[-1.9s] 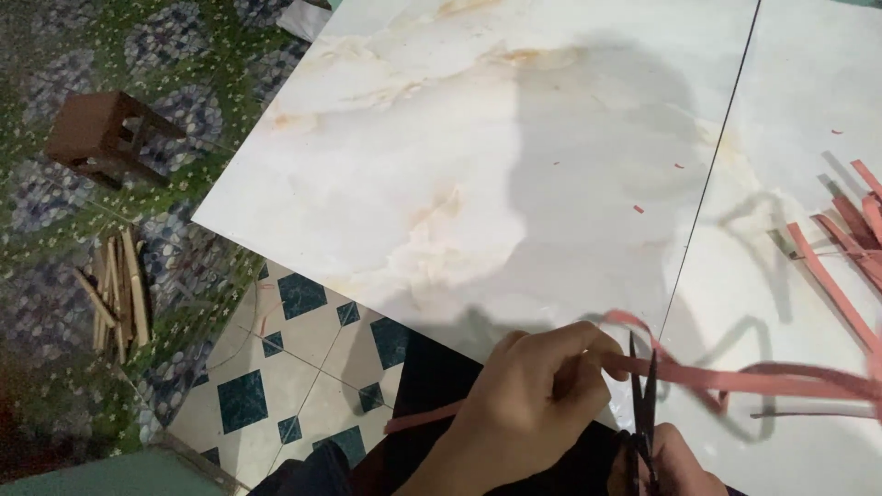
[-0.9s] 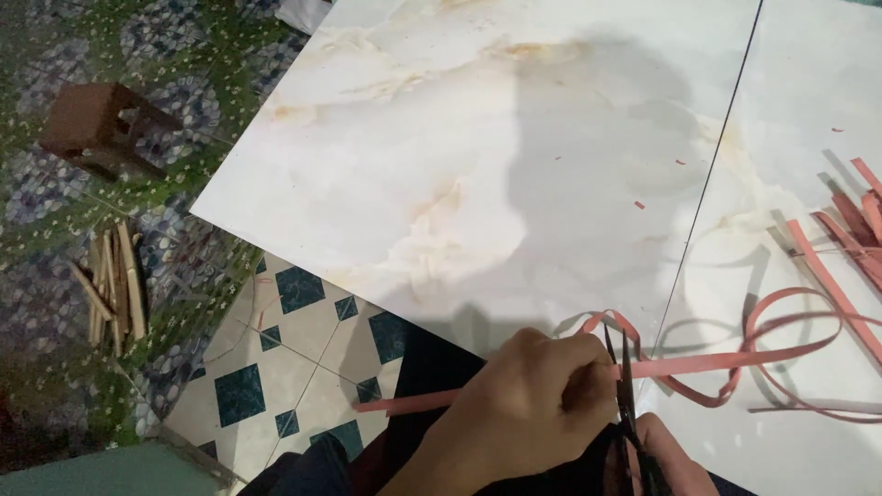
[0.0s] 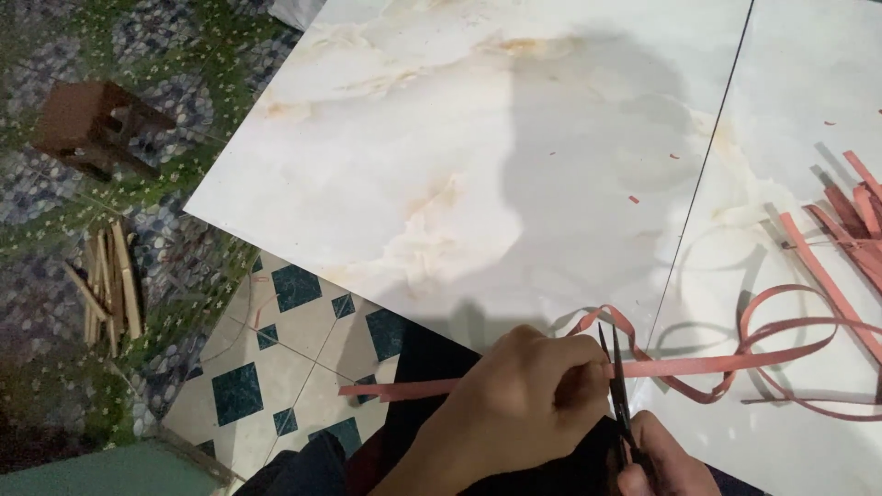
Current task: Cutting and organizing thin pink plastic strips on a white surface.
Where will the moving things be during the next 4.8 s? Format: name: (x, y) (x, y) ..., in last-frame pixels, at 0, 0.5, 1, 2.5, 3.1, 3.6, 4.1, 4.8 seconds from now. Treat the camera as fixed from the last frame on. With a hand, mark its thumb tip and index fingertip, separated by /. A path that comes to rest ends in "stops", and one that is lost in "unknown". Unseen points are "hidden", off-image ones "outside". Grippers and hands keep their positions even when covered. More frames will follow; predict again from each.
black scissors: (620, 406) (612, 400) (644, 338) (647, 287) (607, 249) stops
long curled pink strip: (758, 355) (753, 341) (750, 322) (435, 97) (433, 124) (443, 145) (447, 130) (456, 98)
short pink strip: (413, 390) (412, 387) (393, 383) (413, 323) (440, 381) (514, 300) (562, 334) (627, 379)
left hand: (596, 378)/(584, 398) (587, 366)/(580, 384) (563, 345)/(562, 370) (431, 129)/(426, 210) (480, 246)/(493, 259) (504, 224)/(513, 226) (474, 193)/(480, 194) (676, 402)/(655, 431)
right hand: (624, 464)/(632, 483) (604, 439)/(630, 467) (640, 380)/(633, 378) (658, 325)/(664, 303) (588, 303)/(590, 279) (521, 355)/(492, 374) unknown

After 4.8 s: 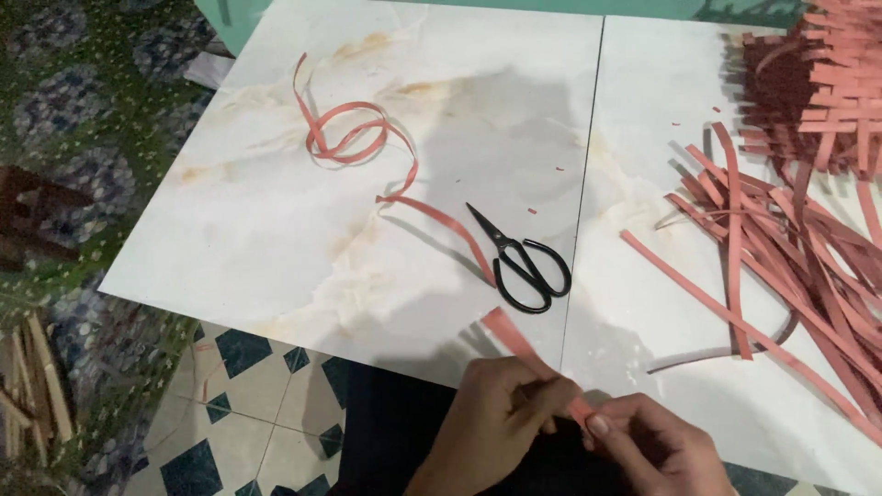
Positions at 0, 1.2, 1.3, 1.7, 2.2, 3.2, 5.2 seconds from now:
short pink strip: (544, 372) (492, 373) (490, 374) (503, 374) (502, 367) (508, 367) hidden
pile of cut pink strips: (779, 255) (782, 231) (779, 229) (764, 224) (750, 248) hidden (684, 240)
left hand: (575, 383)/(565, 413) (481, 318)/(480, 362) (479, 318)/(480, 361) (470, 316)/(482, 352) (470, 314)/(485, 350) (475, 312)/(486, 351) (395, 229)/(410, 238)
right hand: (593, 418)/(587, 429) (820, 271)/(804, 290) unknown

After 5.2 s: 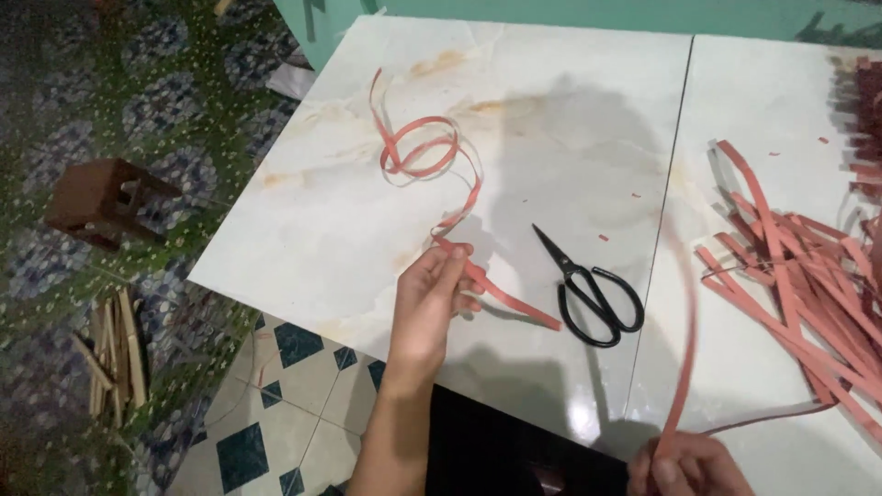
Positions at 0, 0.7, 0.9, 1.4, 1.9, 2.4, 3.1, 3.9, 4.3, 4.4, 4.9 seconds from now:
long curled pink strip: (430, 165) (523, 209) (525, 207) (521, 211) (517, 205) (521, 206) (545, 196) (528, 183) (536, 188) (538, 184) (531, 186)
short pink strip: hidden (515, 343) (509, 345) (528, 362) (512, 336) (521, 336) (532, 311) (526, 297) (531, 303) (530, 303) (526, 296)
left hand: (464, 247)/(477, 257) (494, 313)/(513, 327) (494, 318)/(519, 321) (508, 322)/(527, 344) (508, 307)/(522, 298) (515, 306)/(527, 299) (526, 290)/(543, 292) (518, 272)/(532, 277) (520, 270)/(537, 287) (519, 270)/(535, 287) (515, 265)/(529, 281)

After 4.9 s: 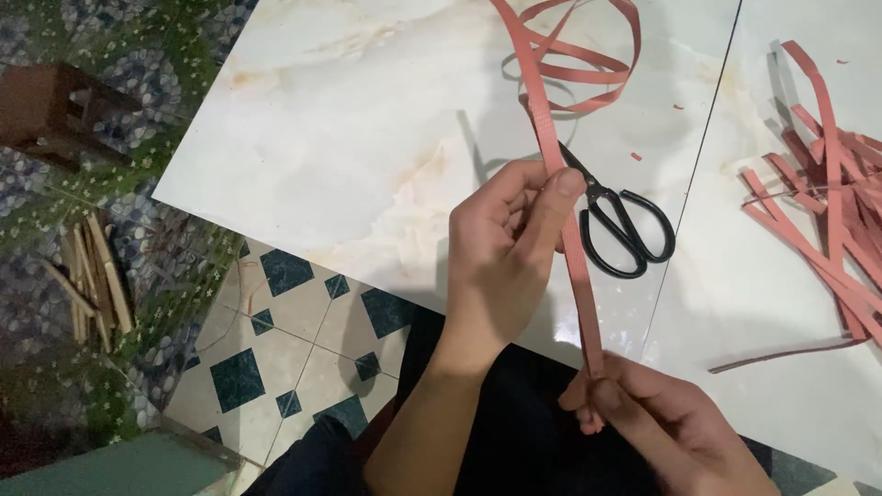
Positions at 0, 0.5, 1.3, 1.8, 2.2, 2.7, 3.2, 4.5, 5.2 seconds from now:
long curled pink strip: (586, 76) (596, 82) (601, 83) (604, 82) (605, 82) (606, 84) (605, 85) (631, 4) (458, 77)
short pink strip: (568, 220) (569, 229) (573, 234) (577, 235) (578, 236) (580, 236) (579, 236) (523, 292) (529, 333)
left hand: (571, 177)/(581, 200) (573, 181)/(588, 200) (580, 186)/(597, 198) (584, 191)/(602, 183) (588, 196)/(603, 185) (592, 196)/(606, 186) (589, 197)/(603, 185) (512, 154)/(562, 178) (524, 169)/(550, 230)
right hand: (602, 381)/(566, 414) (596, 398)/(561, 424) (593, 410)/(555, 415) (593, 418)/(548, 405) stops

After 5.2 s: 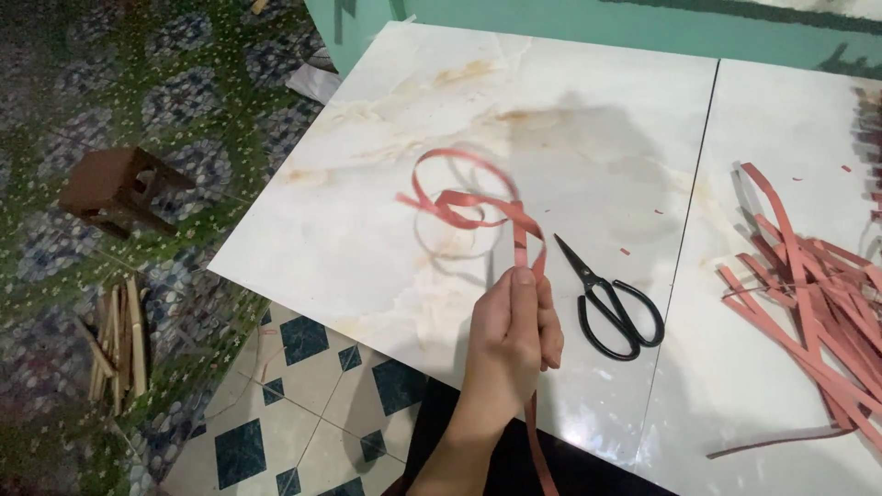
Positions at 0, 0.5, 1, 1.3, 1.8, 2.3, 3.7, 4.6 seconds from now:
long curled pink strip: (475, 200) (556, 214) (626, 284) (694, 307) (703, 312) (773, 295) (749, 293) (748, 318)
short pink strip: (531, 406) (569, 291) (617, 366) (636, 378) (670, 404) (671, 371) (628, 383) (524, 413)
left hand: (525, 268)/(547, 317) (568, 314)/(566, 375) (612, 385)/(620, 432) (611, 415)/(630, 404) (651, 421)/(641, 477) (646, 404)/(673, 438) (619, 392)/(634, 405) (558, 302)/(598, 331)

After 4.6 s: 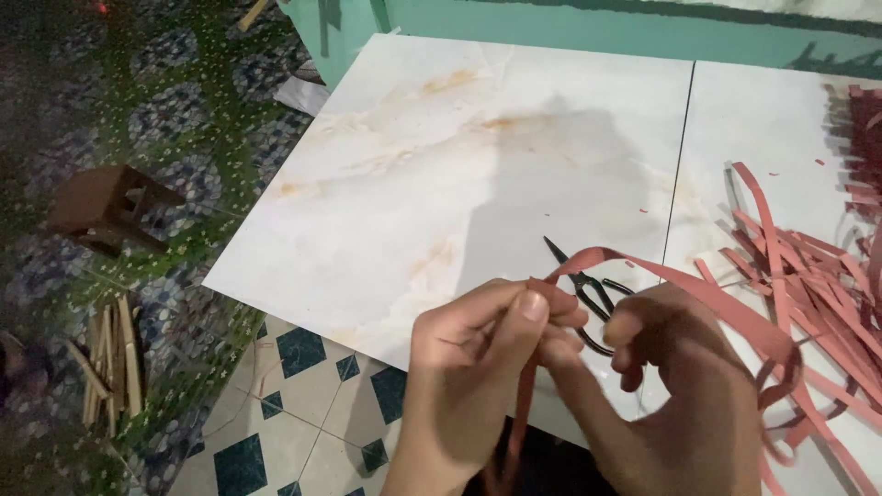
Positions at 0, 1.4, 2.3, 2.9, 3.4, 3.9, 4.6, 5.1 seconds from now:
black scissors: (590, 292) (590, 292) (590, 292) (607, 295) (652, 405) (621, 385) (618, 379) (651, 321)
long curled pink strip: (724, 306) (687, 255) (402, 248) (482, 218) (585, 195) (619, 234) (547, 236) (515, 248)
short pink strip: (521, 406) (434, 379) (373, 413) (376, 399) (401, 322) (424, 324) (415, 320) (429, 389)
left hand: (548, 299)/(588, 325) (583, 343)/(612, 367) (504, 299)/(537, 310) (515, 313)/(546, 334) (551, 322)/(568, 351) (588, 344)/(581, 382) (566, 328)/(566, 367) (339, 249)/(377, 237)
right hand: (568, 337)/(605, 347) (731, 210)/(686, 249) (608, 282)/(614, 298) (611, 322)/(629, 321) (674, 457)/(666, 486) (638, 429)/(616, 469) (604, 390)/(637, 460) (651, 355)/(670, 343)

